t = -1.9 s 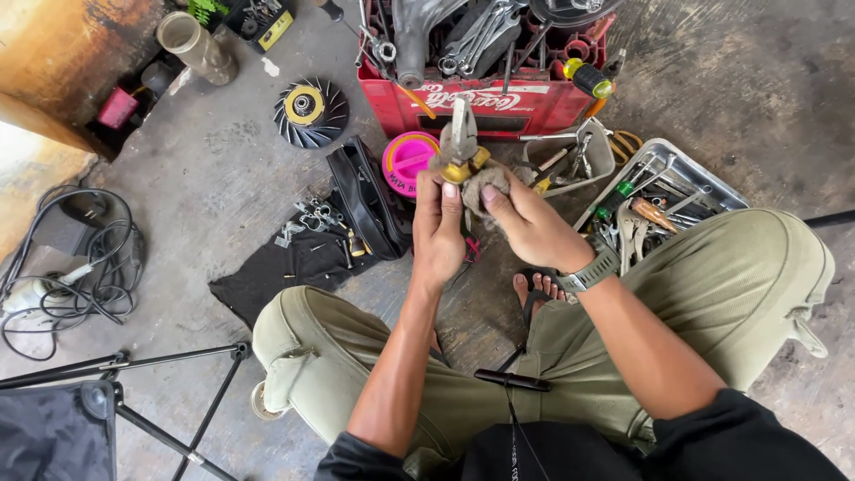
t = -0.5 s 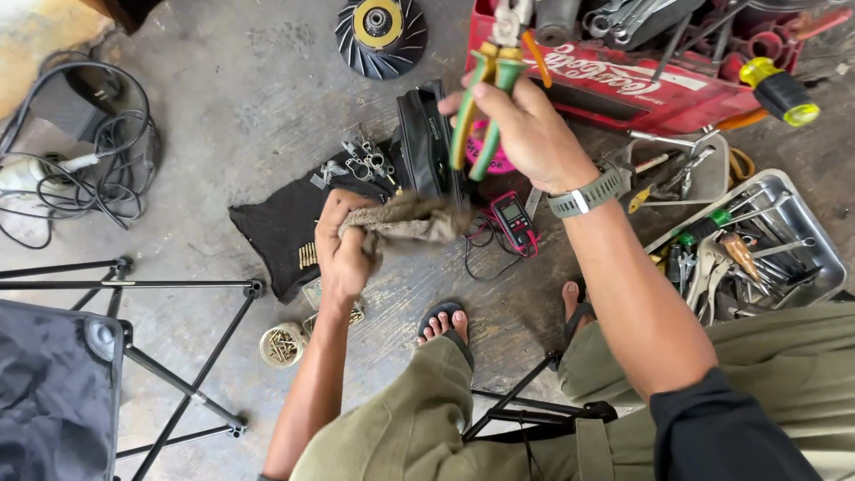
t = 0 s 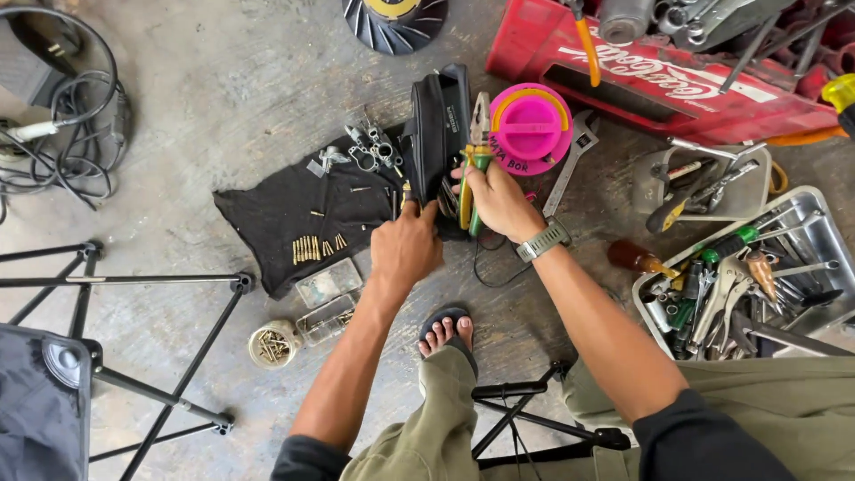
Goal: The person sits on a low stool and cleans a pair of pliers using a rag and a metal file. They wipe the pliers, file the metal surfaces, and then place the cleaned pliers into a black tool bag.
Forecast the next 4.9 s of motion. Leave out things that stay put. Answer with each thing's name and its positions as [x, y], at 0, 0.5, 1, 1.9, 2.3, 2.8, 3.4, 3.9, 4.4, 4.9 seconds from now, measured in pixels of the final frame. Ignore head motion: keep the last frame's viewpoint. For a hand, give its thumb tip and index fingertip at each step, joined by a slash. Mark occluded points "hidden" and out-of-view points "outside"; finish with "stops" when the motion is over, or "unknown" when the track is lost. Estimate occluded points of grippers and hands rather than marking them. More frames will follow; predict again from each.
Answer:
pliers with green and yellow handles: [476, 154] [449, 146] [447, 110] [440, 139] [453, 148] [447, 147] [441, 137] [435, 165] [427, 163] [427, 163]
beige rag: [399, 239] [379, 228] [364, 221] [415, 205] [417, 205] [383, 213] hidden hidden hidden hidden
left hand: [433, 240]/[437, 206] [437, 202]/[425, 182] [439, 223]/[446, 190] [423, 205]/[417, 164] [424, 207]/[420, 167] [447, 178]/[425, 155] [431, 195]/[423, 186] [428, 211]/[418, 208] [427, 205]/[421, 202] [431, 195]/[425, 191]
right hand: [465, 167]/[458, 169] [438, 157]/[437, 171] [445, 137]/[446, 154] [450, 177]/[451, 165] [439, 173]/[468, 150] [455, 172]/[468, 170] [453, 171]/[463, 173] [452, 205]/[454, 193] [452, 199]/[453, 182] [453, 197]/[448, 178]

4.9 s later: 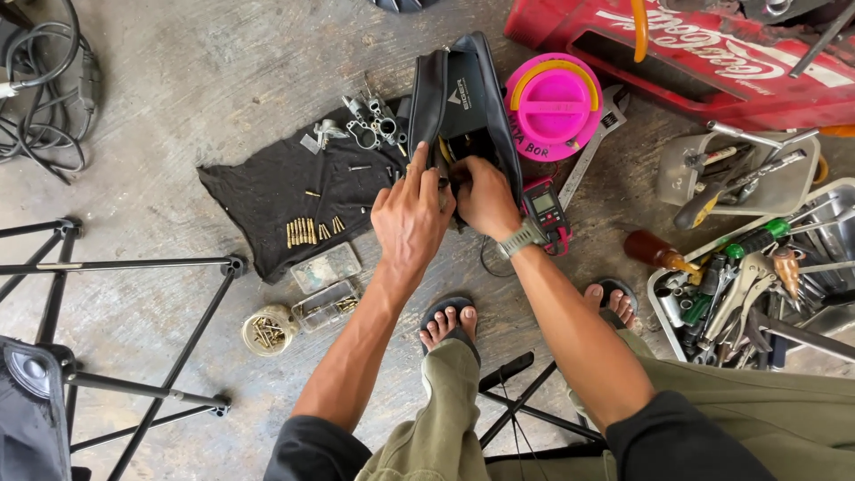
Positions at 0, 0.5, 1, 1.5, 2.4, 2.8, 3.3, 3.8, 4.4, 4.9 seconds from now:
beige rag: hidden [429, 189] [433, 229] [431, 226] [436, 227] [438, 221] [434, 221] [440, 221] [452, 233] [444, 234]
T-shaped metal socket wrench: hidden [482, 129] [451, 150] [464, 137] [463, 129] [463, 112] [460, 84] stops
left hand: [439, 186]/[432, 181] [442, 177]/[404, 143] [433, 167]/[415, 154] [437, 180]/[416, 158] [444, 186]/[415, 154] [443, 178]/[416, 155] [432, 175]/[406, 152] [452, 177]/[422, 156] [463, 187]/[451, 173] [450, 191]/[430, 157]
right hand: [461, 184]/[457, 162] [478, 159]/[484, 150] [450, 170]/[456, 158] [463, 168]/[466, 158] [460, 161]/[464, 149] [455, 150]/[460, 133] [448, 125]/[465, 120] [462, 141]/[463, 114] [487, 169]/[499, 159] [510, 160]/[505, 158]

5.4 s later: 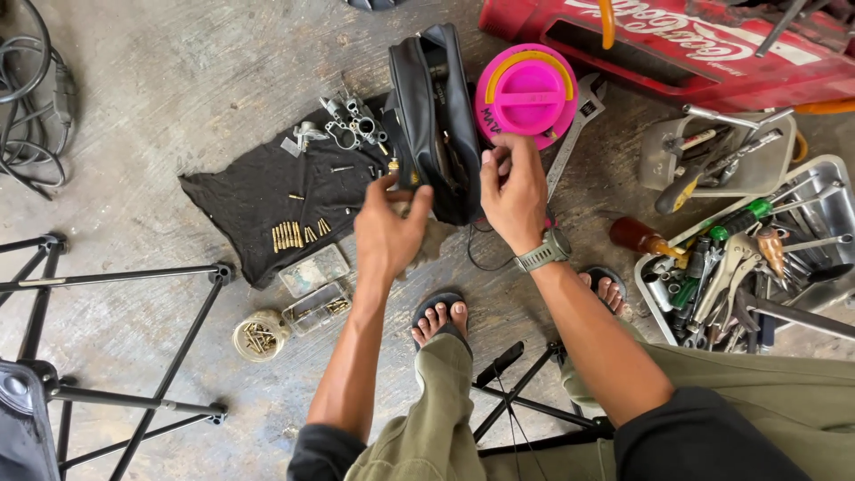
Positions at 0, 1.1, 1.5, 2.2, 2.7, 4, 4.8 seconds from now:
beige rag: [427, 235] outside [805, 218] [815, 188] [825, 199] [800, 217] [758, 218]
silver combination wrench: hidden hidden hidden [722, 286] [722, 286] [722, 286] [759, 290]
left hand: [433, 191]/[399, 181] outside [824, 181]/[809, 179] outside/[830, 136] outside/[828, 139] [850, 205]/[792, 175] [814, 208]/[732, 155]
right hand: [490, 153]/[497, 140] outside outside outside unknown

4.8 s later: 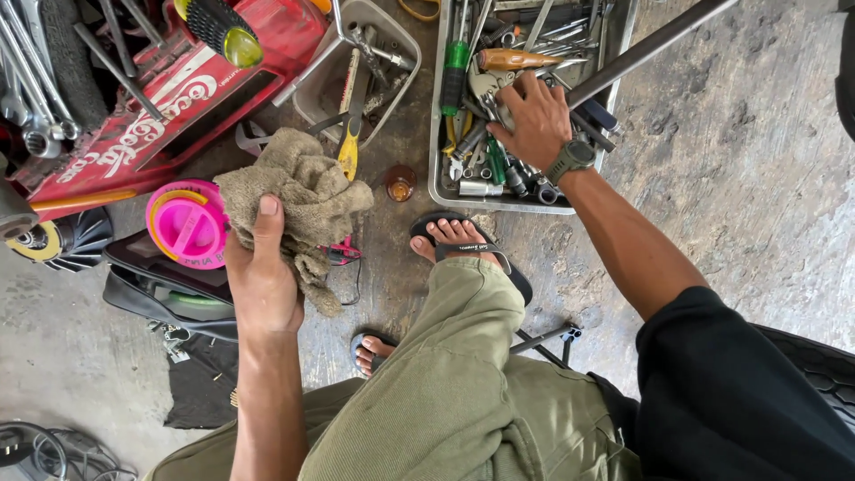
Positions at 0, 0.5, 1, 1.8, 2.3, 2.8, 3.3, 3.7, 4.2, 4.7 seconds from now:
beige rag: [297, 203] [301, 202] [322, 202] [333, 205] [331, 204] [338, 204] [338, 202] stops
silver combination wrench: [498, 134] [504, 125] [514, 103] stops
dark metal tool with ring ends: [545, 191] [545, 191] [545, 191] [558, 194] [537, 199] [510, 173] [540, 178] [540, 175] hidden hidden
left hand: [265, 199]/[235, 183] [277, 201]/[242, 190] [303, 202]/[280, 185] [316, 200]/[278, 199] [311, 205]/[273, 207] [316, 212]/[295, 202] [316, 213]/[296, 202] [316, 204]/[295, 194] [317, 199]/[297, 185] [318, 201]/[289, 192]
right hand: [490, 127]/[504, 103] [485, 101]/[505, 80] [507, 97]/[518, 77] [544, 199]/[563, 185] [525, 213]/[547, 207] [497, 183]/[520, 175] [527, 192]/[552, 187] [533, 187]/[556, 179] [513, 179]/[536, 165] [495, 132]/[516, 86]

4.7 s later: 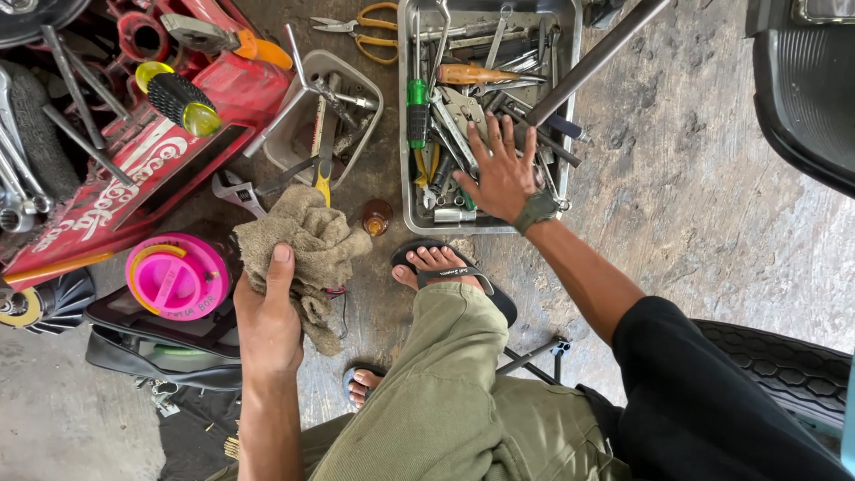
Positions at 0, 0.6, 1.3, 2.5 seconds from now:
beige rag: [302, 247] [309, 245] [309, 245] [269, 234]
hammer with steel handle: [588, 67] [588, 67] [483, 118] [454, 112]
left hand: [284, 253]/[259, 246] [297, 240]/[266, 237] [288, 244]/[269, 239] [303, 250]/[266, 243]
right hand: [457, 165]/[472, 121] [493, 154]/[485, 127] [458, 113]/[475, 106] [323, 271]/[282, 228]

